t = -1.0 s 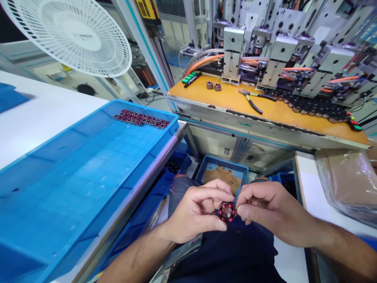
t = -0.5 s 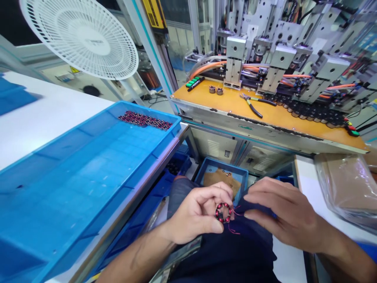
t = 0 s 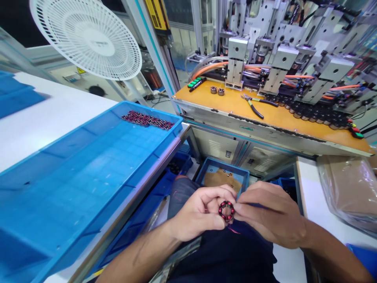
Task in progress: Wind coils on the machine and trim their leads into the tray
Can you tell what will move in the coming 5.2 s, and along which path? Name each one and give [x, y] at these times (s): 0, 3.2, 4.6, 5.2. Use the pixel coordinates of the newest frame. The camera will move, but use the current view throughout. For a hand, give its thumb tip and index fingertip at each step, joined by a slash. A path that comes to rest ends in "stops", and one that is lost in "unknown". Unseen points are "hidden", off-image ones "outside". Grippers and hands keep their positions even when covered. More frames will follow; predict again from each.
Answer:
red-wire wound stator coil: [226, 211] [226, 204] [238, 181] [231, 188]
left hand: [225, 229]/[235, 209] [208, 197]/[234, 211] [219, 183]/[214, 166] [229, 198]/[237, 185]
right hand: [240, 215]/[236, 214] [238, 201]/[230, 207] [240, 182]/[240, 177] [241, 196]/[238, 196]

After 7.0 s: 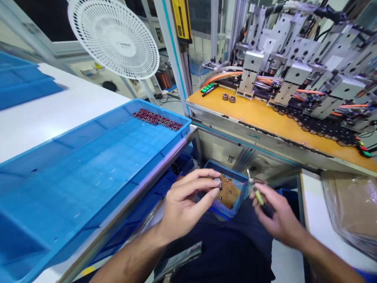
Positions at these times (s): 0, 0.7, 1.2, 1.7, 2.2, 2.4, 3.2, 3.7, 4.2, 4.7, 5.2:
red-wire wound stator coil: [219, 185] [221, 188] [221, 190] [224, 193] [222, 192] [221, 192] [139, 169] [152, 128] [153, 127] hidden hidden
green and black cutting pliers: [257, 193] [241, 215] [248, 212] [243, 217] [241, 217] [243, 215] [262, 110] [260, 110] [261, 111] [257, 110] [260, 111]
left hand: [216, 191]/[222, 186] [218, 195]/[225, 190] [217, 201]/[216, 196] [218, 203]/[208, 198] [216, 202]/[209, 199] [215, 202]/[210, 196] [137, 165]/[146, 164] [158, 126]/[156, 125] [159, 125]/[155, 123] [205, 108]/[203, 98] [227, 88]/[222, 84]
right hand: [257, 206]/[252, 186] [244, 241]/[237, 203] [254, 237]/[247, 202] [256, 254]/[249, 210] [247, 249]/[241, 207] [247, 240]/[235, 203] [260, 113]/[264, 109] [261, 114]/[264, 111] stops

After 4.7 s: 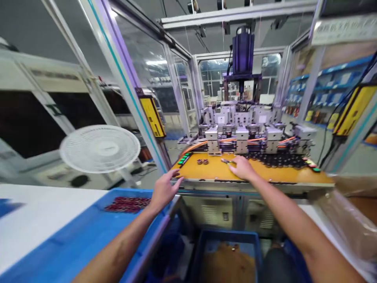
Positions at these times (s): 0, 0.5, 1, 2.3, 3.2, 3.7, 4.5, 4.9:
copper-wire wound stator coil: [200, 162] [198, 162] [201, 254] [217, 281] outside outside outside outside
left hand: [186, 179]/[183, 170] [201, 156]/[197, 154] [206, 261]/[192, 224] outside/[199, 255] outside/[223, 276] outside outside outside
right hand: [232, 166]/[235, 163] [232, 165]/[234, 162] [230, 208]/[214, 204] outside/[234, 278] [233, 275]/outside outside [229, 281]/outside outside

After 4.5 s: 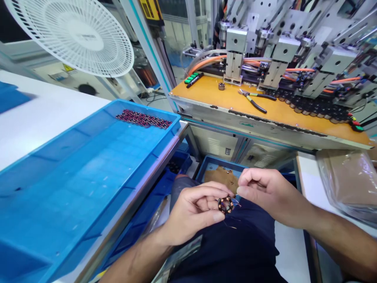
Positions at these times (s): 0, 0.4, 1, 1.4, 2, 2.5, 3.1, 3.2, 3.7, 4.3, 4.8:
copper-wire wound stator coil: [226, 205] [225, 207] [222, 209] [219, 214] [218, 213] [220, 206] [226, 199] [226, 199] [226, 195] [227, 210] [225, 195]
left hand: [225, 218]/[228, 199] [223, 222]/[227, 202] [220, 224]/[227, 198] [220, 235]/[225, 208] [212, 232]/[224, 205] [219, 223]/[228, 201] [225, 209]/[228, 194] [225, 209]/[229, 194] [223, 217]/[225, 195] [221, 208]/[232, 212] [215, 230]/[207, 205]
right hand: [234, 191]/[241, 196] [230, 202]/[232, 207] [232, 203]/[235, 212] [233, 218]/[238, 227] [230, 219]/[226, 215] [235, 207]/[229, 209] [239, 203]/[234, 210] [239, 203]/[234, 210] [242, 198]/[236, 203] [242, 211]/[236, 214] [243, 191]/[238, 196]

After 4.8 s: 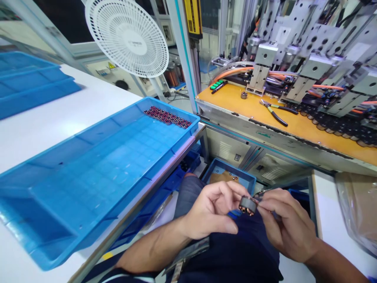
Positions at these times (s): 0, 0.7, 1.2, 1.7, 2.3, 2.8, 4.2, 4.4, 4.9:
copper-wire wound stator coil: [247, 205] [247, 201] [248, 217] [245, 204] [249, 198] [250, 196] [249, 194] [250, 195] [244, 195]
left hand: [238, 238]/[228, 212] [246, 214]/[247, 199] [244, 211]/[252, 214] [233, 226]/[221, 201] [248, 221]/[241, 203] [251, 210]/[249, 199] [253, 204]/[255, 188] [250, 205]/[258, 193] [243, 206]/[254, 199]
right hand: [266, 204]/[260, 208] [263, 209]/[257, 214] [265, 217]/[259, 224] [266, 202]/[258, 206] [266, 204]/[262, 209] [263, 197]/[262, 205] [251, 206]/[253, 197] [259, 206]/[259, 204] [285, 194]/[288, 190]

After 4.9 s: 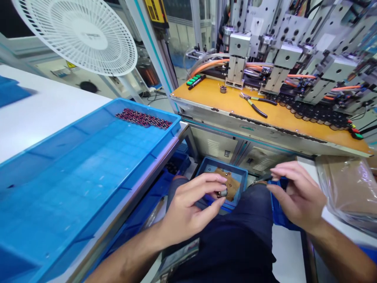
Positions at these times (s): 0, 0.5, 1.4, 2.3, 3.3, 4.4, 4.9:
copper-wire wound stator coil: [221, 192] [221, 199] [192, 180] [206, 184] [207, 183] [208, 186] [207, 186]
green and black cutting pliers: [253, 103] [253, 103] [262, 143] [228, 205] [237, 201] [231, 206] [232, 206]
left hand: [222, 203]/[231, 195] [219, 208]/[226, 208] [192, 187]/[192, 182] [204, 193]/[207, 186] [205, 194]/[195, 185] [204, 201]/[190, 188] [204, 199]/[191, 186]
right hand: [261, 185]/[263, 181] [234, 187]/[241, 201] [261, 152]/[254, 137] [231, 217]/[217, 190] [240, 215]/[227, 190] [238, 229]/[221, 198] [234, 225]/[222, 215]

